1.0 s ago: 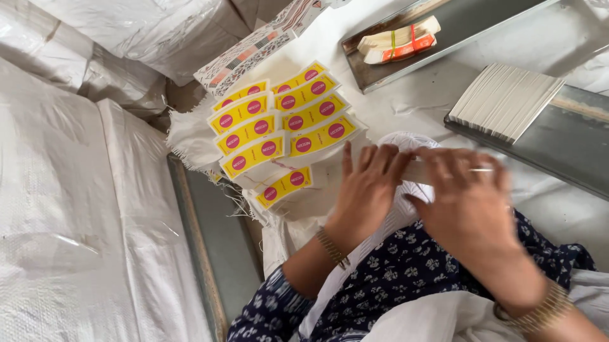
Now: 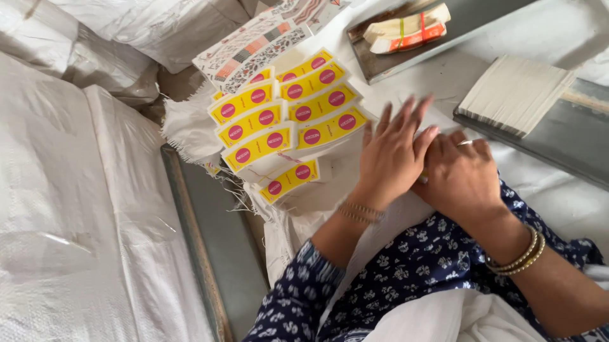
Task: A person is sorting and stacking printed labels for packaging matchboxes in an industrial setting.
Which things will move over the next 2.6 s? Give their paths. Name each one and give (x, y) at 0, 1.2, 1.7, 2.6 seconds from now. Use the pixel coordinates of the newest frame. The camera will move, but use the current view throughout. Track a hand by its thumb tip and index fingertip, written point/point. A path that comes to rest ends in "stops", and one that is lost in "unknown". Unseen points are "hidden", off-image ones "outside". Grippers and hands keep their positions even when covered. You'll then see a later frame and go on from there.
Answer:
stack of yellow and pink printed labels: (423, 177) (441, 154) (554, 123) (552, 118)
left hand: (432, 131)/(423, 100) (416, 153)/(425, 126) (527, 90)/(533, 70) (520, 148)/(565, 107)
right hand: (411, 173)/(430, 151) (455, 174)/(467, 144) (547, 118)/(582, 130) (549, 122)/(567, 101)

